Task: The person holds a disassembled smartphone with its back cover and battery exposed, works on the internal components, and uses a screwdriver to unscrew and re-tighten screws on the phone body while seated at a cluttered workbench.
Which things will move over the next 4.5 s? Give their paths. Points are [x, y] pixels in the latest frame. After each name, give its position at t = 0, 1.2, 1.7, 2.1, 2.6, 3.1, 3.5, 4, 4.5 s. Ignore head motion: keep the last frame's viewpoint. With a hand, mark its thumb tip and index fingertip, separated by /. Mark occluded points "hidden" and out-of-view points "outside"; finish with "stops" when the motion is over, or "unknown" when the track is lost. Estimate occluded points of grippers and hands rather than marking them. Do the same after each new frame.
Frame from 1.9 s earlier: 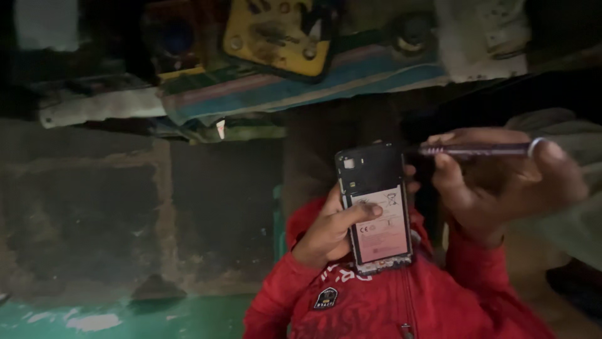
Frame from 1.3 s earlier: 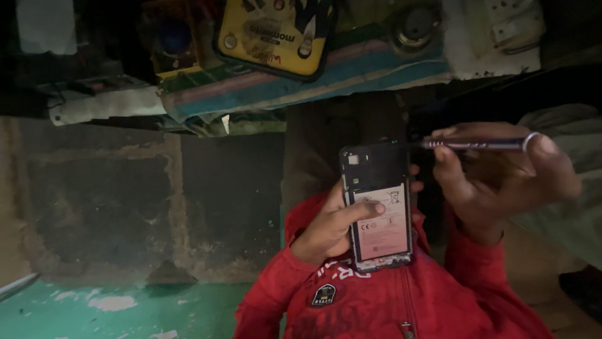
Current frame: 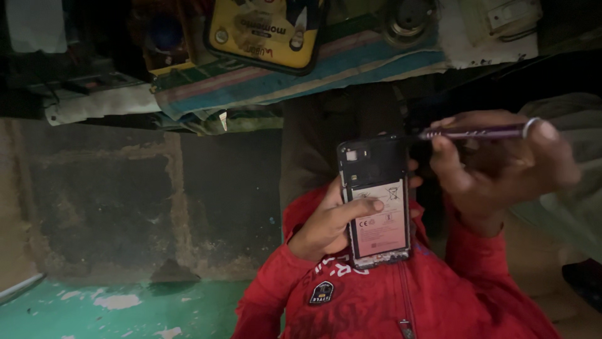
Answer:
opened black smartphone: [375, 202] [366, 186] [365, 182] [368, 183] [372, 182] [371, 183] [372, 185] stops
purple precision screwdriver: [473, 133] [440, 112] [419, 111] [425, 109] [408, 111] [429, 103] [440, 100] [454, 110] [457, 126]
left hand: [377, 206]/[395, 154] [368, 185]/[387, 142] [365, 176]/[384, 137] [369, 178]/[383, 137] [372, 176]/[386, 134] [372, 177]/[381, 132] [372, 181]/[384, 135] [375, 187]/[390, 139] [375, 186]/[397, 138]
right hand: [440, 127]/[532, 129] [413, 119]/[481, 81] [404, 128]/[434, 86] [411, 125]/[456, 95] [394, 120]/[419, 96] [401, 115]/[440, 81] [411, 116]/[485, 68] [442, 120]/[514, 92] [438, 127]/[502, 107]

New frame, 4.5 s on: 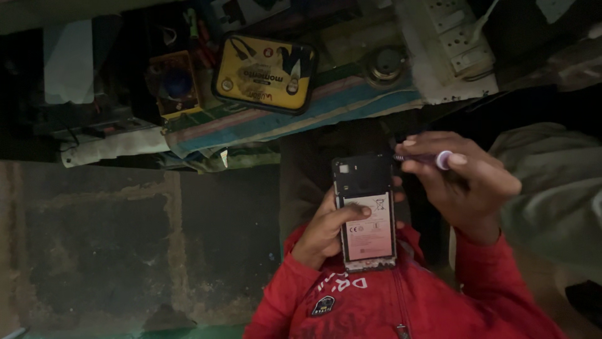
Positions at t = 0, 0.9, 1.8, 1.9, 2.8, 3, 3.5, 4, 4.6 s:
purple precision screwdriver: [420, 159] [421, 155] [426, 161] [424, 162] [420, 168] [431, 178] [450, 201] [444, 207] [438, 206]
right hand: [408, 160]/[448, 145] [406, 157]/[457, 142] [419, 163]/[458, 154] [423, 164]/[463, 159] [411, 166]/[450, 157] [417, 174]/[448, 163] [435, 204]/[505, 208] [424, 209]/[489, 207] [418, 207]/[480, 205]

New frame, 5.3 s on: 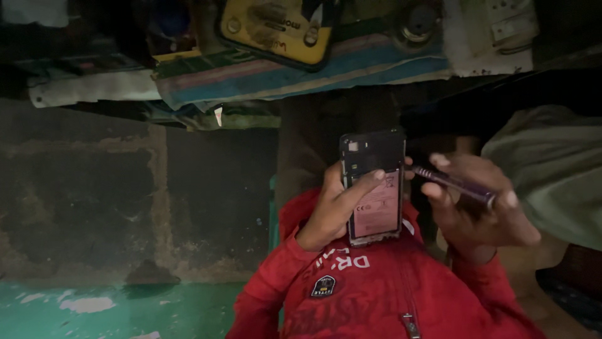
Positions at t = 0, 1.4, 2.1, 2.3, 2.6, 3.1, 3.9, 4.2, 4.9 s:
opened black smartphone: [373, 187] [388, 183] [396, 178] [377, 174] [378, 167] [367, 152] [385, 159] [410, 173] [413, 184]
purple precision screwdriver: [452, 184] [470, 176] [502, 174] [455, 160] [441, 156] [421, 147] [488, 130] [506, 111] [482, 123]
left hand: [381, 170]/[396, 152] [395, 167]/[409, 152] [406, 164]/[416, 143] [389, 158]/[394, 140] [389, 162]/[392, 145] [377, 150]/[378, 139] [379, 122]/[407, 116] [408, 134]/[432, 128] [414, 146]/[425, 147]
right hand: [428, 185]/[506, 190] [450, 173]/[519, 177] [474, 172]/[589, 184] [463, 175]/[478, 154] [474, 179]/[428, 148] [425, 155]/[410, 137] [485, 150]/[479, 128] [491, 118]/[576, 66] [462, 124]/[557, 108]

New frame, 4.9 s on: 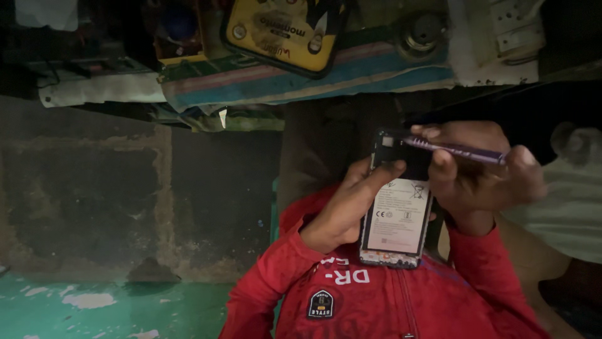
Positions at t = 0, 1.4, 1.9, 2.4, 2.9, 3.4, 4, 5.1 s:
opened black smartphone: [398, 199] [407, 203] [410, 209] [410, 210] [411, 207] [413, 207] [411, 210] [406, 209]
purple precision screwdriver: [452, 150] [467, 167] [457, 169] [464, 158] [466, 161] [465, 154] [479, 136] [466, 141]
left hand: [399, 164]/[410, 165] [408, 172]/[417, 173] [414, 180]/[421, 184] [410, 182]/[417, 187] [410, 179]/[421, 182] [411, 178]/[420, 177] [409, 180]/[418, 183] [404, 180]/[411, 182]
right hand: [438, 149]/[511, 143] [453, 164]/[525, 178] [437, 170]/[511, 169] [444, 159]/[521, 159] [444, 158]/[529, 157] [443, 154]/[529, 148] [439, 155]/[549, 125] [426, 155]/[527, 125]

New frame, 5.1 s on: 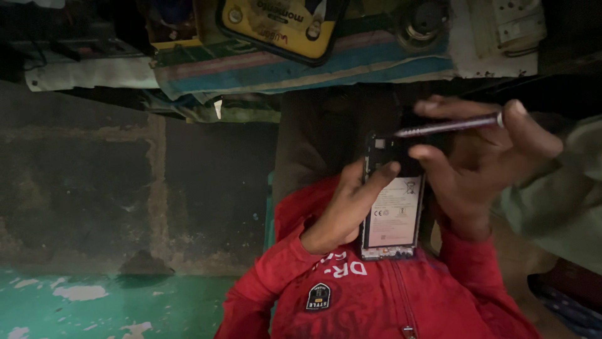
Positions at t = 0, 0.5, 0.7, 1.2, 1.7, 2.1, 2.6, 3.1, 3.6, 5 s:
opened black smartphone: [393, 196] [394, 197] [393, 197] [391, 198] [390, 196] [391, 196] [401, 194] [402, 192] [406, 194] [396, 192]
purple precision screwdriver: [447, 126] [438, 140] [442, 140] [442, 149] [441, 151] [442, 174] [466, 222] [453, 220] [457, 216] [427, 168]
left hand: [392, 167]/[399, 169] [394, 167]/[400, 169] [393, 168]/[400, 171] [395, 168]/[399, 172] [392, 171]/[396, 164] [395, 181]/[399, 161] [408, 179]/[409, 170] [410, 172]/[414, 167] [412, 174]/[411, 168] [394, 174]/[398, 166]
right hand: [411, 141]/[500, 109] [418, 143]/[486, 125] [409, 140]/[494, 133] [419, 144]/[502, 141] [426, 148]/[495, 152] [421, 162]/[505, 185] [438, 212]/[491, 205] [423, 211]/[520, 251] [450, 236]/[447, 196] [396, 172]/[467, 151]

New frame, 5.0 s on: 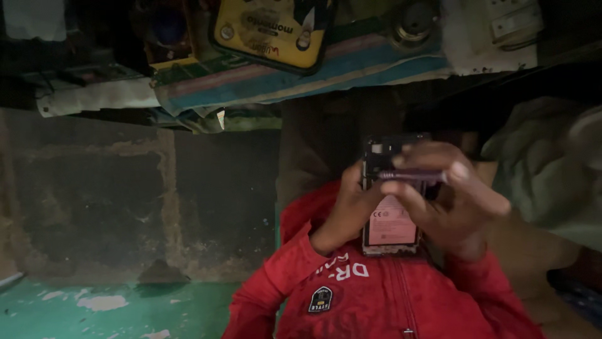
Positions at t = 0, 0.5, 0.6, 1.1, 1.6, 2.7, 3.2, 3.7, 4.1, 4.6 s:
opened black smartphone: [393, 196] [389, 191] [388, 192] [386, 193] [384, 192] [375, 190] [374, 192] [372, 183] [372, 189] [377, 189]
purple precision screwdriver: [412, 176] [383, 188] [387, 183] [391, 174] [400, 212] [369, 179] [365, 186] [370, 179] [374, 174] [379, 168]
left hand: [391, 179]/[394, 170] [387, 179]/[389, 166] [389, 179]/[388, 164] [386, 179]/[388, 169] [384, 181]/[386, 172] [372, 168]/[374, 164] [371, 168]/[375, 166] [369, 163]/[382, 147] [358, 171]/[381, 154] [373, 164]/[385, 152]
right hand: [385, 180]/[446, 160] [383, 198]/[380, 188] [374, 190]/[385, 175] [375, 186]/[408, 158] [372, 210]/[420, 200] [366, 186]/[375, 173] [357, 192]/[369, 186] [361, 181]/[376, 170] [357, 177]/[392, 168] [375, 176]/[403, 158]

